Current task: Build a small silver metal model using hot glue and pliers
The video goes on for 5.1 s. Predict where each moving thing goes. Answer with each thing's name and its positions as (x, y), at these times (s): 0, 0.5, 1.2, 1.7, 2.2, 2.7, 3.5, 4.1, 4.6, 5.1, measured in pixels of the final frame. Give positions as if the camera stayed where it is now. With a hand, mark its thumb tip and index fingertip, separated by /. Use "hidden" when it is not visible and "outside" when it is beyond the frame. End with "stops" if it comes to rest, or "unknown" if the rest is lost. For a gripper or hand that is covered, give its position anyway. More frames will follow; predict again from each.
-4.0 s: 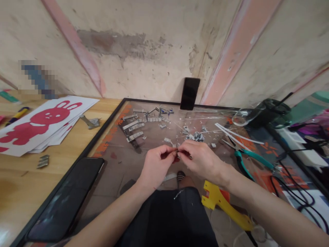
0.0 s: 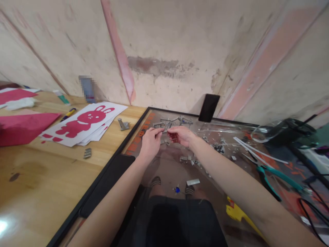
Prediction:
small blue piece: (177, 190) (177, 190) (174, 155) (172, 139) (167, 137) hidden hidden hidden hidden hidden
left hand: (160, 133)/(165, 131) (162, 133)/(165, 128) (162, 134)/(163, 130) (162, 134)/(164, 130) (161, 134)/(163, 130) (162, 134)/(163, 129) (196, 156)/(203, 154) (195, 164)/(211, 155) (194, 182)/(190, 175) (200, 186)/(197, 185)

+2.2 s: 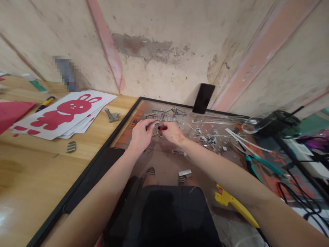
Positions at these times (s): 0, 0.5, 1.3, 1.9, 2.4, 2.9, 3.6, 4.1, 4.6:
left hand: (153, 124)/(155, 121) (154, 124)/(155, 119) (188, 147)/(195, 145) (185, 155)/(203, 145) (185, 171)/(182, 165) (191, 176)/(188, 174) (190, 183)/(188, 189) stops
right hand: (158, 131)/(159, 128) (165, 131)/(165, 128) (208, 212)/(199, 183) (218, 160)/(219, 145) (231, 159)/(229, 151) (238, 150)/(235, 150) (221, 133)/(220, 129) (225, 120)/(226, 116) (220, 114)/(221, 111)

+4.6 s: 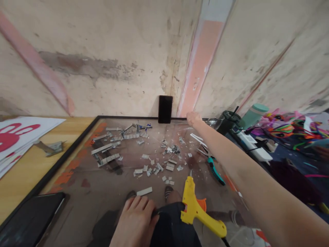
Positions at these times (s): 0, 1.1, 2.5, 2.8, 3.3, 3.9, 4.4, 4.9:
long thin silver wire: hidden (167, 132) (115, 197) (116, 191) (141, 181) (142, 179) (129, 165) (118, 184)
left hand: (151, 212)/(155, 216) (155, 214)/(155, 215) (141, 195)/(143, 205) (127, 184)/(130, 195) (161, 187)/(159, 191) (165, 198)/(164, 196) (164, 196)/(164, 192) (149, 191)/(148, 189)
right hand: (182, 123)/(183, 119) (167, 130)/(167, 129) (165, 209)/(166, 214) (167, 203)/(169, 212) (174, 195)/(165, 212) (168, 216)/(167, 222) (167, 212)/(170, 217) (198, 163)/(197, 165)

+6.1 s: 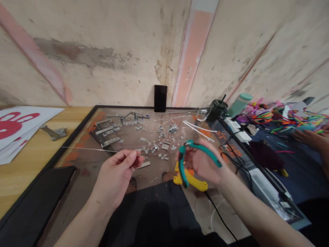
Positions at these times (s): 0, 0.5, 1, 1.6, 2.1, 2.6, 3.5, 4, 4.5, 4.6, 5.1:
teal-handled needle-nose pliers: (185, 148) (167, 164) (158, 167) (157, 166) (157, 167) (156, 162) (158, 164) (158, 162) (155, 161) (150, 157) (140, 169)
long thin silver wire: (112, 152) (128, 157) (128, 162) (128, 160) (130, 160) (130, 159) (132, 159) (132, 159) (130, 159) (126, 155) (115, 157)
short thin silver wire: hidden hidden hidden (213, 134) (193, 100) (179, 103) (162, 108) (171, 106) (172, 110) hidden hidden
left hand: (138, 152)/(136, 154) (151, 159)/(150, 163) (151, 164)/(153, 163) (153, 163)/(153, 163) (155, 163)/(154, 163) (153, 161)/(154, 164) (155, 162)/(155, 166) (155, 161)/(155, 168) (154, 160)/(153, 164) (149, 157)/(147, 159) (144, 155)/(143, 160)
right hand: (200, 139)/(189, 149) (175, 160)/(163, 166) (194, 140)/(194, 143) (211, 138)/(211, 138) (197, 106)/(197, 106) unknown

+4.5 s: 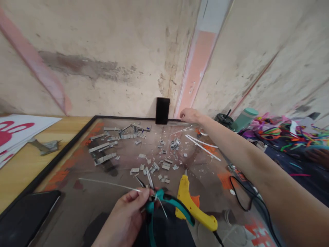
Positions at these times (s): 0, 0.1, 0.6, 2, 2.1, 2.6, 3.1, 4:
teal-handled needle-nose pliers: (156, 198) (151, 192) (144, 205) (157, 233) (161, 231) (159, 217) stops
long thin silver wire: (126, 187) (121, 184) (106, 191) (60, 210) (36, 231) (44, 205) (57, 191) (66, 180)
left hand: (154, 189)/(152, 194) (148, 185)/(146, 188) (143, 187)/(141, 195) (117, 184)/(120, 179) (115, 184)/(119, 178) (120, 182)/(121, 180) (121, 179)/(122, 179) (123, 178)/(124, 179)
right hand: (180, 120)/(180, 118) (175, 131)/(174, 131) (174, 215)/(148, 210) outside/(164, 229) outside/(166, 221) outside/(161, 201) outside/(162, 204) outside/(162, 205)

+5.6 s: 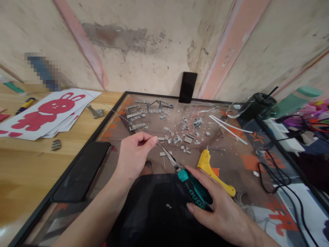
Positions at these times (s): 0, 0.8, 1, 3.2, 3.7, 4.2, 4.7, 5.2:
teal-handled needle-nose pliers: (183, 175) (185, 173) (188, 168) hidden (186, 170) (186, 172) (185, 174) (186, 176)
long thin silver wire: (129, 123) (126, 124) (132, 138) (151, 168) (157, 183) (116, 156) (120, 153) (122, 151)
left hand: (157, 138)/(157, 142) (154, 134)/(155, 134) (161, 141)/(164, 139) (169, 147)/(168, 146) (172, 152)/(173, 145) (167, 141)/(166, 143) (169, 142)/(165, 150) (169, 145)/(164, 150)
right hand: (192, 203)/(186, 168) (192, 201)/(186, 167) (193, 196)/(188, 166) unknown

